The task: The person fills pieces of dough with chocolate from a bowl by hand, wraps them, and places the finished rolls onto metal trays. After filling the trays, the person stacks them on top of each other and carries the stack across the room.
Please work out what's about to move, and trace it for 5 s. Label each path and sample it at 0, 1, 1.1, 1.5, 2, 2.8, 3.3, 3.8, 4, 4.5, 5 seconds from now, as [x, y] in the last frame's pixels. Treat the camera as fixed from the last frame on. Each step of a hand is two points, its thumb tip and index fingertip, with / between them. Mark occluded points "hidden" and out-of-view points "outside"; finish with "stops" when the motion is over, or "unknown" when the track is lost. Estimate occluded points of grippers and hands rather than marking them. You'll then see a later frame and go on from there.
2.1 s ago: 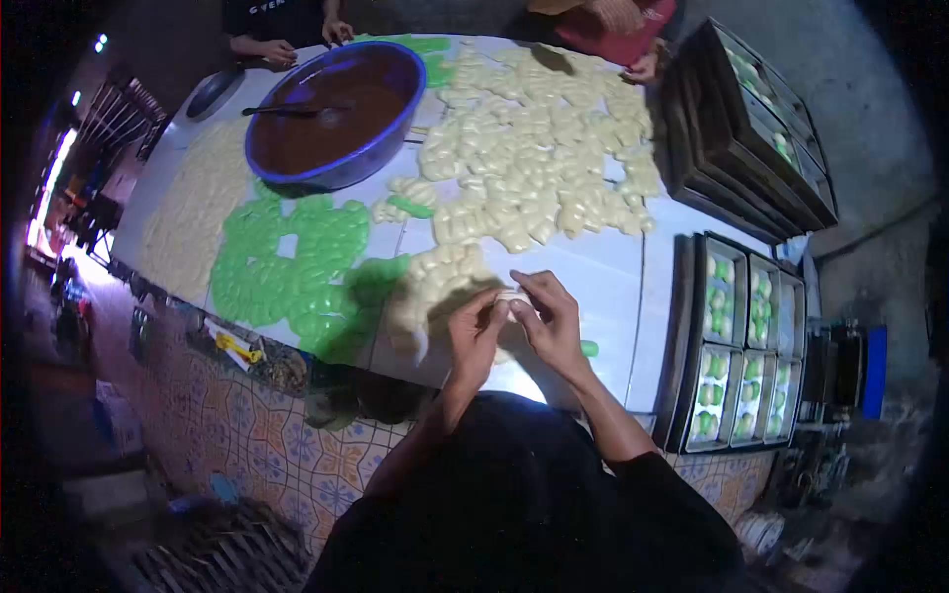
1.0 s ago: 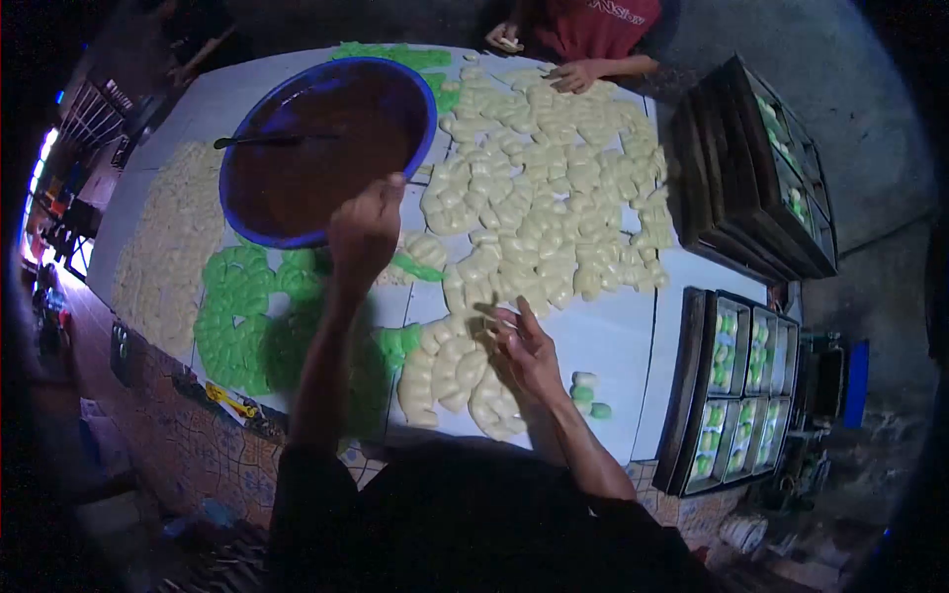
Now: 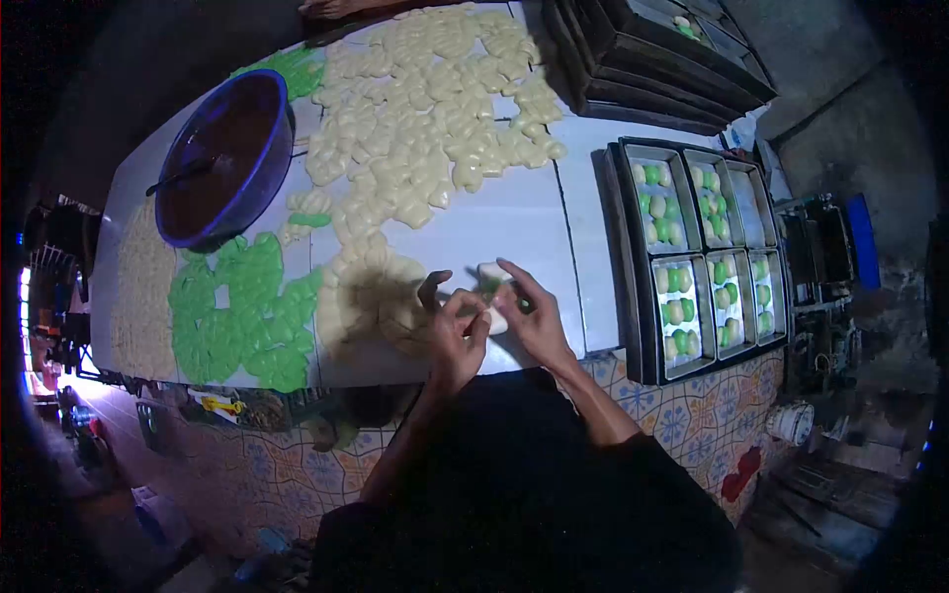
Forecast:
cream dough piece: [494, 319] [517, 288] stops
green dough piece: hidden hidden [299, 293] [289, 267] [312, 249] [243, 165] [300, 210] [398, 259] [449, 297] [520, 266] [519, 269]
left hand: [483, 312]/[467, 283] [323, 370]/[325, 362] [306, 349]/[305, 336] [300, 302]/[262, 271] [307, 264]/[312, 243] [233, 139]/[250, 153] [242, 182]/[299, 186] [386, 269]/[392, 256] [446, 295]/[443, 280] [445, 307]/[433, 281] [298, 334]/[294, 323]
right hand: [498, 294]/[499, 260] [425, 286]/[408, 275] [353, 291]/[345, 280] [290, 268]/[291, 262] [312, 248]/[306, 230] [302, 227]/[327, 182] [323, 212]/[315, 212] [406, 252]/[401, 235] [450, 286]/[443, 263] [531, 269]/[517, 251] [419, 266]/[405, 254]

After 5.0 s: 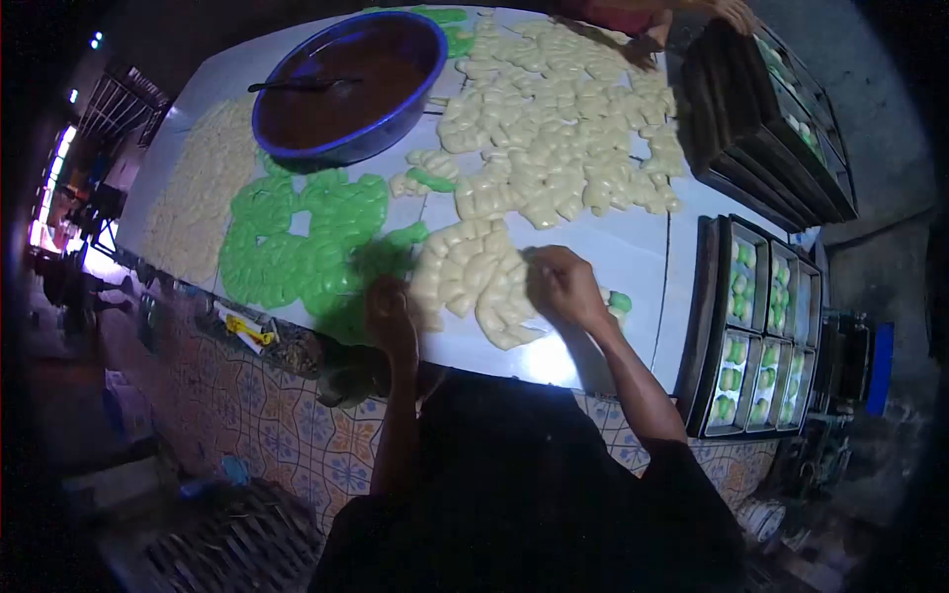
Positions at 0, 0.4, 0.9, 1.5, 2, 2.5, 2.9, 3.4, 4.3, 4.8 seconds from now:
cream dough piece: hidden hidden [514, 329] [658, 347] stops
cream dough piece: hidden hidden hidden hidden hidden hidden [519, 276] [705, 294] [646, 273] [646, 273]
cream dough piece: hidden hidden hidden hidden hidden hidden hidden hidden [562, 326] [630, 258]
left hand: [398, 291]/[397, 279] [423, 270]/[429, 254] [504, 330]/[518, 286] [554, 347]/[563, 335] [508, 336]/[498, 302] [486, 331]/[486, 316] [510, 330]/[503, 295] [529, 319]/[523, 279] [574, 315]/[582, 297] [520, 333]/[519, 303]
right hand: [551, 269]/[540, 252] [528, 238]/[526, 216] [513, 321]/[525, 323] [633, 350]/[649, 329] [587, 347]/[581, 341] [642, 367]/[640, 357] [536, 278]/[542, 263] [720, 305]/[735, 291] [625, 288]/[585, 273] [663, 241]/[644, 223]

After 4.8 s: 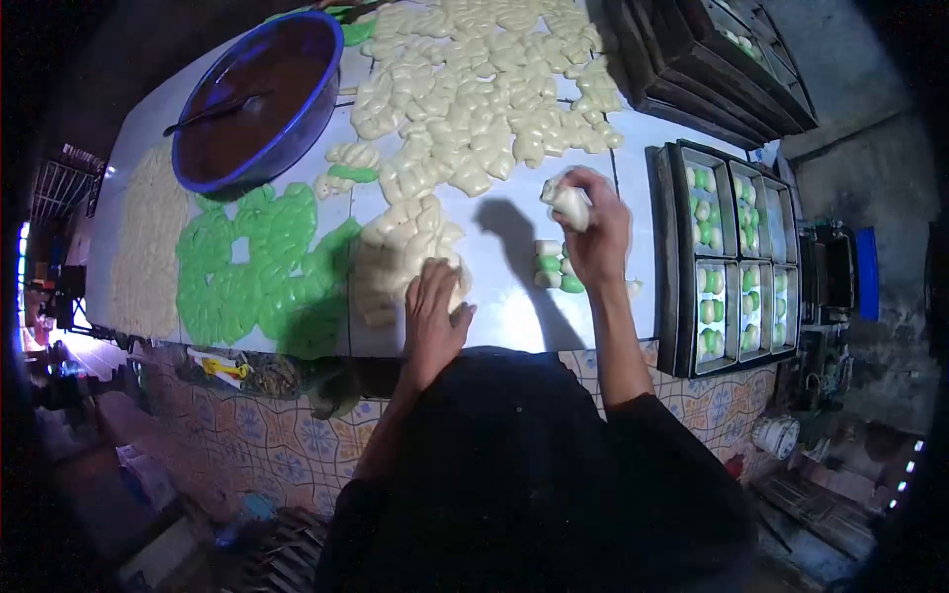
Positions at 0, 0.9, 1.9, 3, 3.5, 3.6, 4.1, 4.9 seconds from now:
cream dough piece: [633, 289] [633, 289] [633, 289] [633, 289] [633, 289] [633, 289] [624, 272] [629, 269]
cream dough piece: [572, 206] [520, 206] stops
cream dough piece: [452, 282] [446, 356] [283, 95] [530, 277] [603, 307] [606, 287] [598, 293] [598, 293]
left hand: [473, 309]/[464, 278] [458, 357]/[449, 325] [247, 73]/[284, 86] [527, 264]/[527, 266] [584, 315]/[595, 282] [572, 291]/[569, 262] [501, 290]/[505, 278] [333, 267]/[313, 240]
right hand: [597, 181]/[571, 166] [483, 307]/[471, 284] [447, 223]/[444, 161] [530, 275]/[527, 260] [606, 314]/[613, 272] [607, 295]/[622, 252] [624, 278]/[627, 265] [342, 242]/[321, 226]

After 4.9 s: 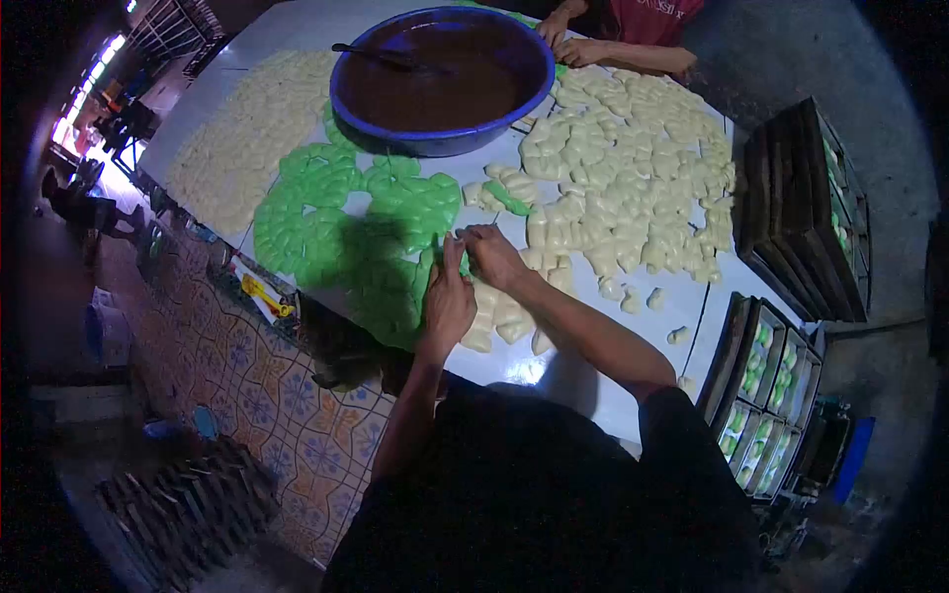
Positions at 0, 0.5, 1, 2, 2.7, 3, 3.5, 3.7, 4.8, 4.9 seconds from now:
cream dough piece: [683, 386] [686, 386] [686, 386] [686, 386] [686, 386] [686, 386] [680, 378] [678, 375] [459, 130] [470, 127]
green dough piece: [463, 259] [635, 292] [594, 238] [584, 261] [648, 413] [661, 387] stops
left hand: [466, 277]/[460, 243] [630, 297]/[632, 270] [500, 207]/[584, 217] [589, 275]/[590, 238] [661, 409]/[682, 382] [649, 353]/[647, 323] [614, 341]/[614, 332] [603, 343]/[610, 339] [488, 79]/[476, 117] [494, 75]/[480, 121]
right hand: [475, 256]/[462, 231] [649, 289]/[650, 267] [593, 241]/[567, 211] [599, 285]/[607, 260] [660, 404]/[652, 378] [673, 394]/[675, 373] [670, 394]/[695, 372] [681, 375]/[687, 367] [611, 232]/[589, 206] [617, 232]/[594, 210]

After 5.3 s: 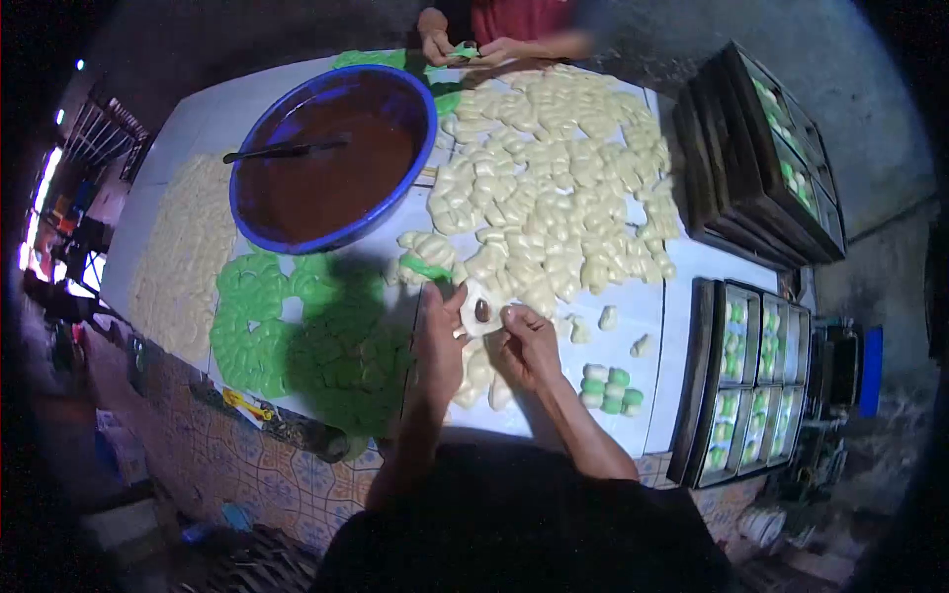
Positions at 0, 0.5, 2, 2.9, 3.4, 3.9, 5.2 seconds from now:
cream dough piece: [480, 308] [565, 387] hidden hidden hidden hidden hidden
bunch of green and cream rolls: [611, 390] [611, 390] [661, 406] [794, 341] [798, 353] [796, 339] [812, 364]
left hand: [433, 281]/[466, 284] [563, 384]/[559, 384] [717, 363]/[717, 339] [741, 359]/[742, 357] [803, 334]/[816, 338] [789, 324]/[808, 322] [782, 306]/[785, 287]
right hand: [505, 311]/[496, 307] [579, 398]/[575, 384] [692, 392]/[666, 380] [790, 362]/[800, 358] [786, 370]/[790, 362] [789, 350]/[793, 342] [801, 385]/[813, 373]

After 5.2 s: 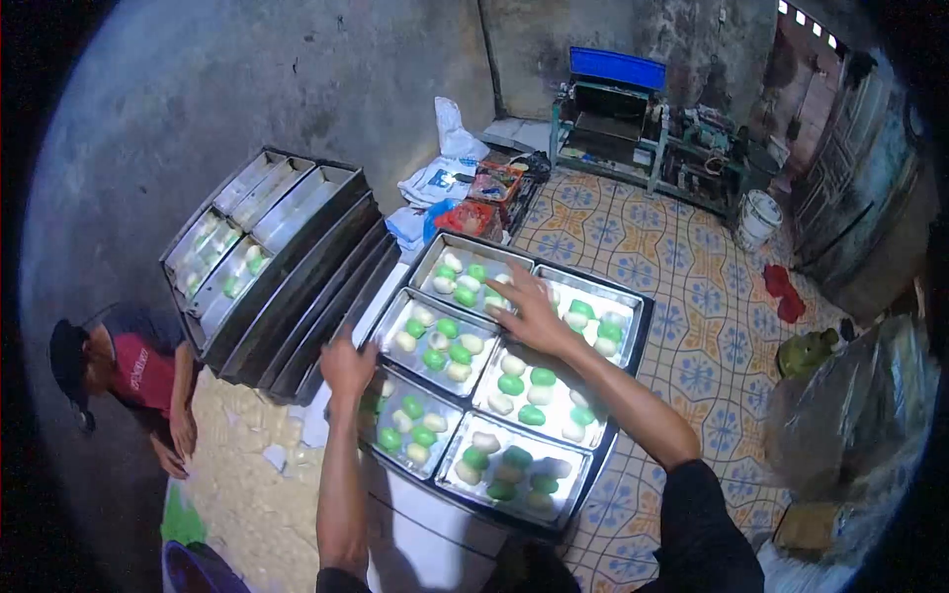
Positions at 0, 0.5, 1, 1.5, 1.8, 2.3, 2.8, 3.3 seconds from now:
metal tray with six pans: [492, 371] [491, 368] [491, 394] [496, 393] [507, 379] [515, 378] [548, 347] [539, 295]
left hand: [369, 338]/[349, 324] [354, 374]/[341, 368] [409, 497]/[372, 487] [467, 512]/[440, 505] [468, 492]/[453, 504] [447, 496]/[449, 500] [476, 471]/[487, 483] [469, 380]/[474, 395]
right hand: [497, 312]/[491, 277] [594, 432]/[619, 419] [597, 433]/[616, 431] [588, 424]/[604, 410] [615, 280]/[615, 256] [590, 281]/[587, 272] [651, 258]/[660, 250] [673, 271]/[685, 269]

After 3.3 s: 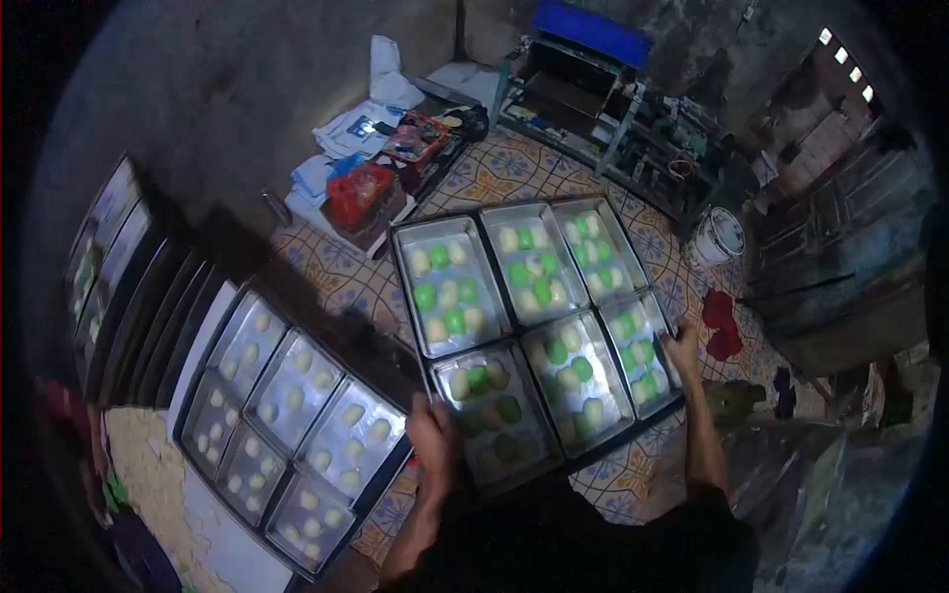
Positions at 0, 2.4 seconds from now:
metal tray with six pans: [531, 329] [489, 417]
left hand: [433, 394]/[434, 407] [549, 538]/[551, 539]
right hand: [661, 329]/[672, 332] [448, 477]/[447, 477]

